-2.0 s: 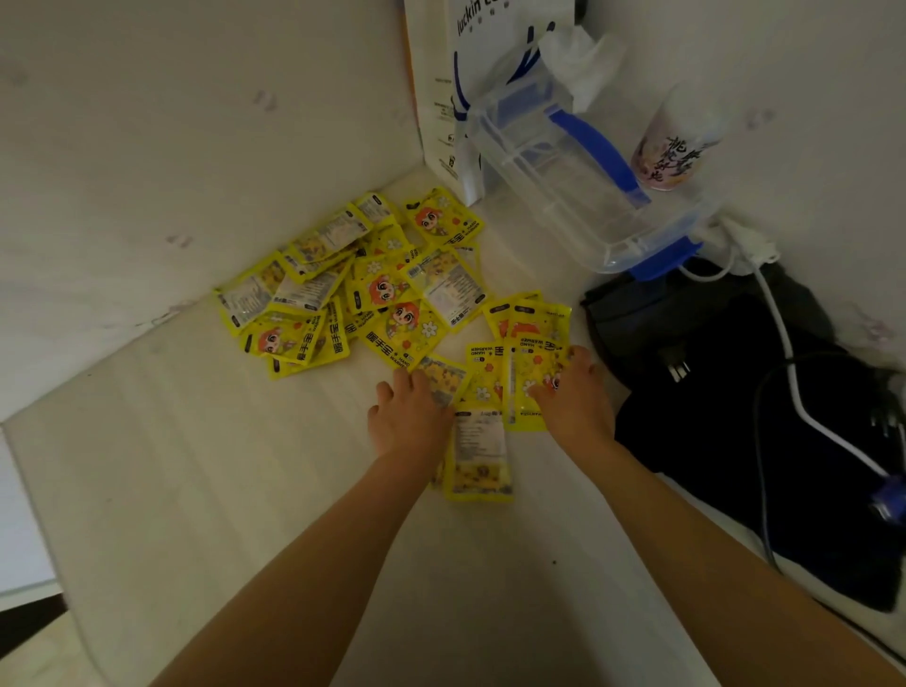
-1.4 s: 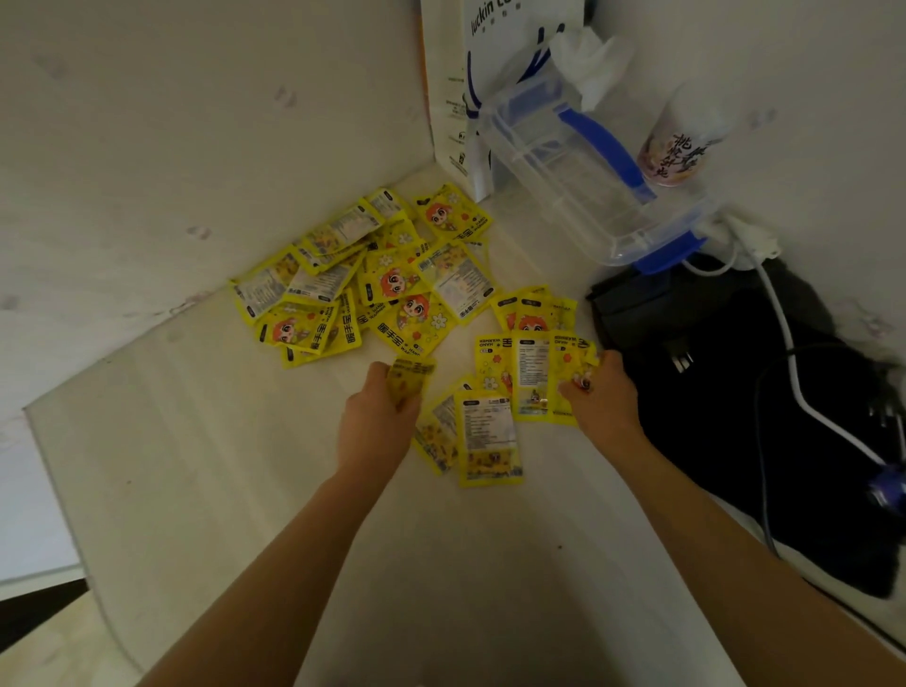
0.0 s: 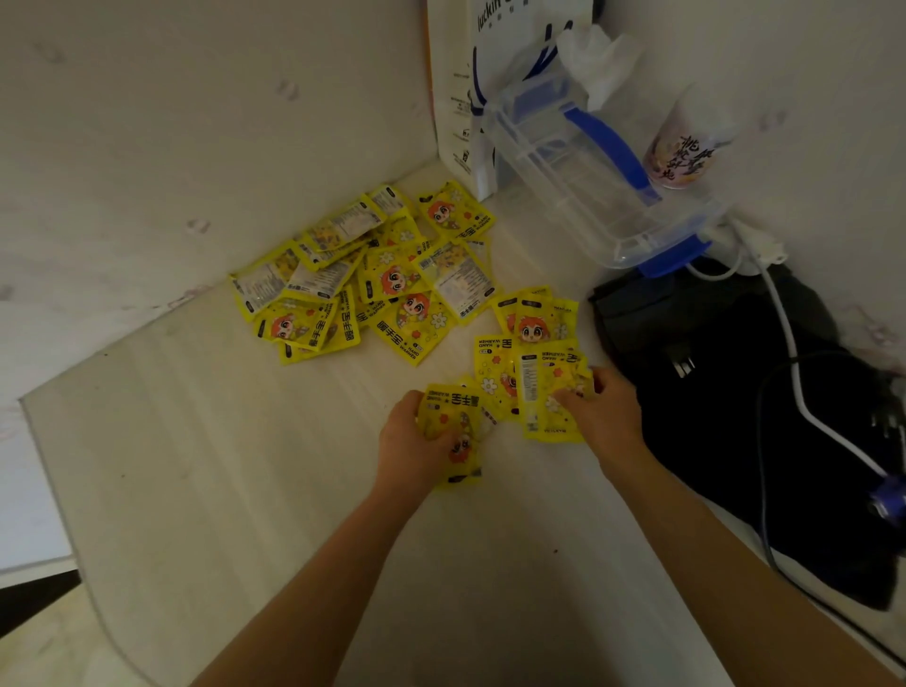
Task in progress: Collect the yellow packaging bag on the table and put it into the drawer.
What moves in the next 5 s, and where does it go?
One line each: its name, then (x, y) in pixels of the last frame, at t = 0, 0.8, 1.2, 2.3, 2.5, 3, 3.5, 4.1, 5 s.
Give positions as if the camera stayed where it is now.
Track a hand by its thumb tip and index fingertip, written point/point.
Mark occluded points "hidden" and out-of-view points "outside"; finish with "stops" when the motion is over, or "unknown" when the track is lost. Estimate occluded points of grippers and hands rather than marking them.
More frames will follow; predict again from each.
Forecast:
bunch of yellow packets: (453, 425) (460, 423) (463, 432) (403, 525) (373, 552) outside outside outside outside
bunch of yellow packets: (555, 391) (552, 355) (559, 369) (516, 523) (497, 566) outside outside outside outside
left hand: (459, 426)/(439, 406) (455, 414)/(438, 388) (454, 423)/(439, 397) (404, 521)/(389, 497) (370, 552)/(363, 522) outside/(398, 663) outside outside outside
right hand: (556, 391)/(568, 375) (548, 352)/(573, 342) (556, 372)/(584, 360) (525, 542)/(550, 520) (499, 598)/(529, 579) outside outside outside outside

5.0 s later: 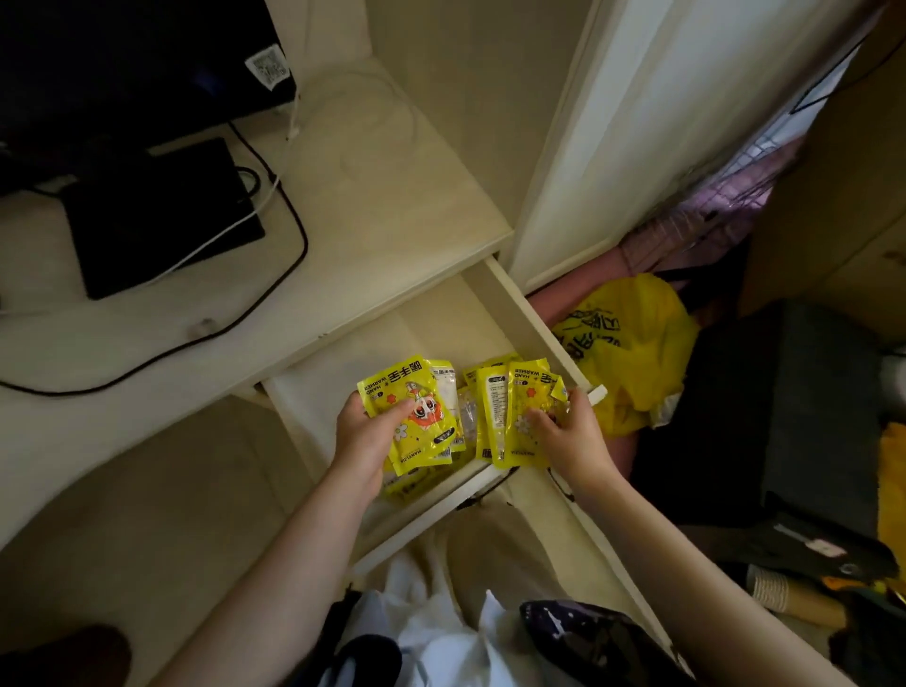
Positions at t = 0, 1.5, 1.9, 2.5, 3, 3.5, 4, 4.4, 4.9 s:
bunch of yellow packets: (413, 414) (423, 371) (422, 371) (422, 371) (422, 371) (422, 371) hidden hidden hidden
bunch of yellow packets: (520, 411) (476, 355) (480, 344) (478, 341) (478, 341) (478, 341) hidden hidden hidden
left hand: (415, 400)/(400, 387) (415, 378)/(410, 368) (405, 404)/(386, 389) (416, 464)/(406, 453) (327, 632)/(311, 616) outside outside outside outside
right hand: (529, 405)/(546, 391) (487, 338)/(485, 335) (503, 351)/(501, 339) (490, 392)/(476, 375) (373, 530)/(353, 515) outside outside outside outside

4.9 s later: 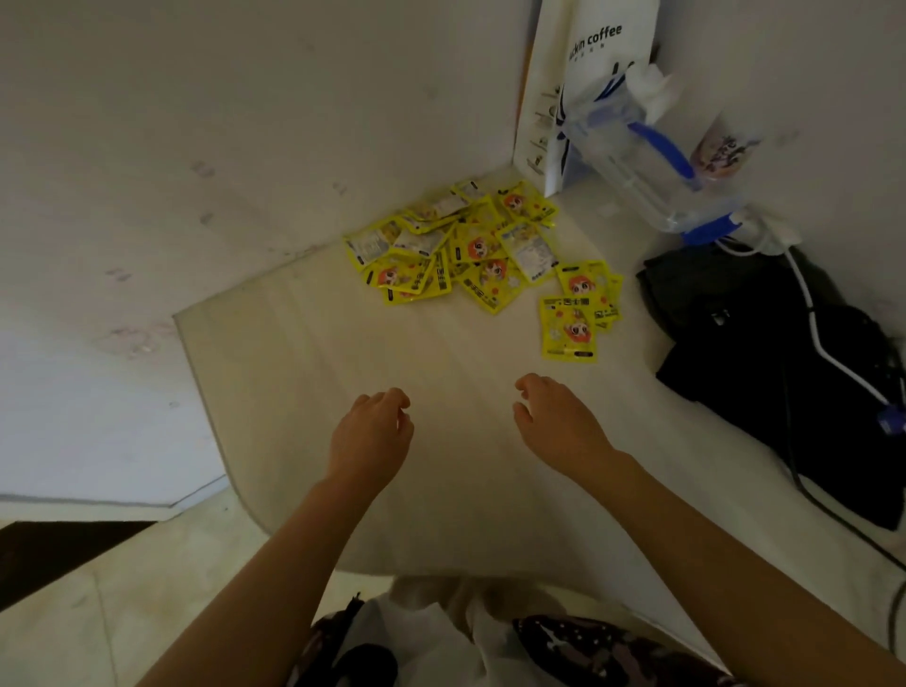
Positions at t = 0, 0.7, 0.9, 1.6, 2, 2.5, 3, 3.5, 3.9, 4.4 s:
bunch of yellow packets: (423, 283) (423, 283) (420, 279) (409, 303) (411, 296) (416, 297) (424, 307) (442, 314) (476, 244) (482, 233)
bunch of yellow packets: (528, 251) (528, 251) (525, 246) (519, 279) (522, 269) (584, 306) (561, 351) (569, 335) (604, 298) (589, 307)
left hand: (401, 407)/(405, 396) (392, 277)/(396, 273) (399, 274)/(396, 267) (416, 311)/(396, 277) (398, 305)/(379, 301) (424, 295)/(406, 299) (427, 311)/(411, 307) (457, 310)/(449, 277) (484, 244)/(467, 240) (489, 237)/(473, 218)
right hand: (517, 399)/(518, 383) (513, 274)/(520, 268) (523, 256)/(533, 242) (517, 279)/(541, 254) (524, 262)/(535, 251) (590, 296)/(597, 293) (572, 334)/(581, 323) (570, 320)/(581, 310) (611, 286)/(625, 279) (602, 295)/(619, 289)

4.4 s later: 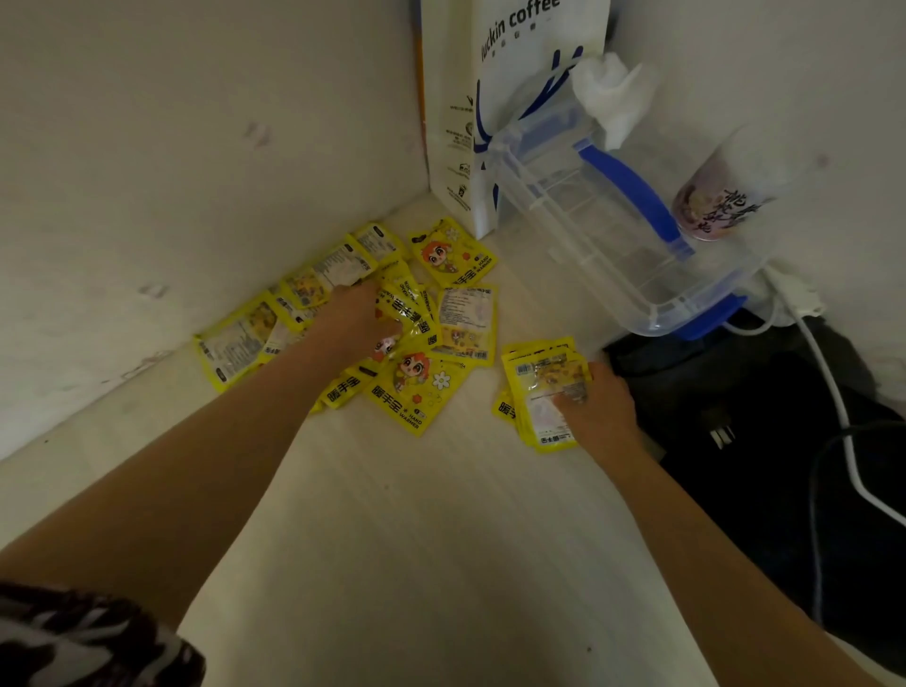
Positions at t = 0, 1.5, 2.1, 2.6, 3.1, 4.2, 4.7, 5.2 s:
bunch of yellow packets: (392, 312) (322, 656) outside outside outside outside outside outside
bunch of yellow packets: (546, 392) (479, 686) outside outside outside outside outside outside
left hand: (400, 324)/(377, 293) (316, 661)/(310, 641) outside outside outside outside outside outside
right hand: (561, 395)/(582, 378) outside/(506, 674) outside outside unknown

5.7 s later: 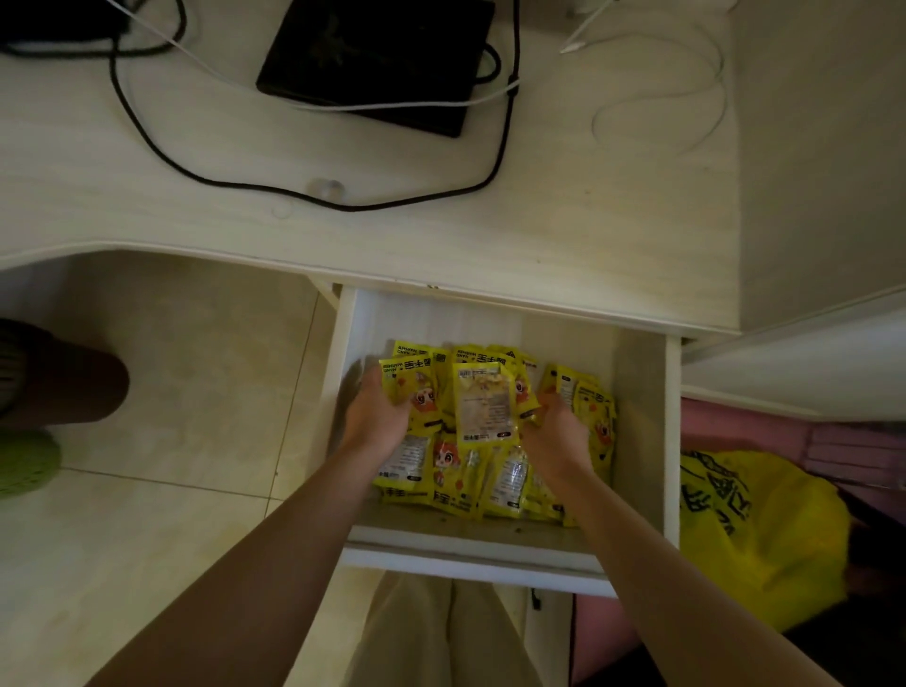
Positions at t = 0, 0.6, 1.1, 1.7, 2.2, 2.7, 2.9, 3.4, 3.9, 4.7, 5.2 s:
left hand: (412, 389)/(378, 352) (329, 505)/(331, 479) outside/(72, 679) outside outside outside outside outside outside outside outside
right hand: (532, 425)/(536, 398) (477, 487)/(471, 453) (183, 639)/(186, 585) outside outside outside outside outside outside outside outside

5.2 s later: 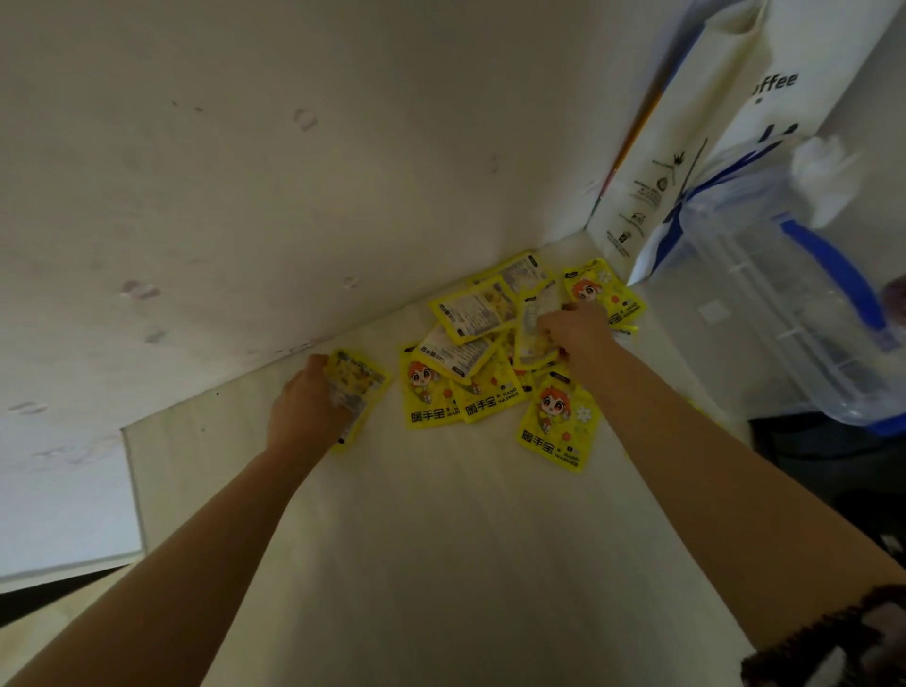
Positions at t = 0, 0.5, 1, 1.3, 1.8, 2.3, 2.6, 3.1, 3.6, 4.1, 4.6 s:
bunch of yellow packets: (350, 391) (433, 342) (483, 306) (474, 305) (462, 315) (465, 321) (486, 321) (484, 314) (447, 352) (452, 399) (481, 537)
bunch of yellow packets: (538, 323) (605, 391) (612, 352) (611, 370) (621, 389) (623, 418) (606, 447) (586, 433) (563, 414) (594, 442) (613, 584)
left hand: (354, 403)/(330, 363) (444, 362)/(413, 321) (483, 325)/(468, 275) (479, 321)/(460, 274) (467, 336)/(436, 292) (480, 335)/(444, 300) (498, 331)/(465, 298) (496, 325)/(471, 290) (459, 366)/(433, 329) (472, 408)/(445, 380) (500, 559)/(483, 521)
right hand: (540, 331)/(541, 320) (623, 418)/(614, 386) (596, 371)/(620, 349) (592, 361)/(628, 336) (602, 362)/(630, 360) (604, 391)/(621, 388) (584, 420)/(603, 421) (566, 408)/(589, 409) (555, 387)/(576, 380) (588, 417)/(613, 417) (611, 553)/(621, 529)

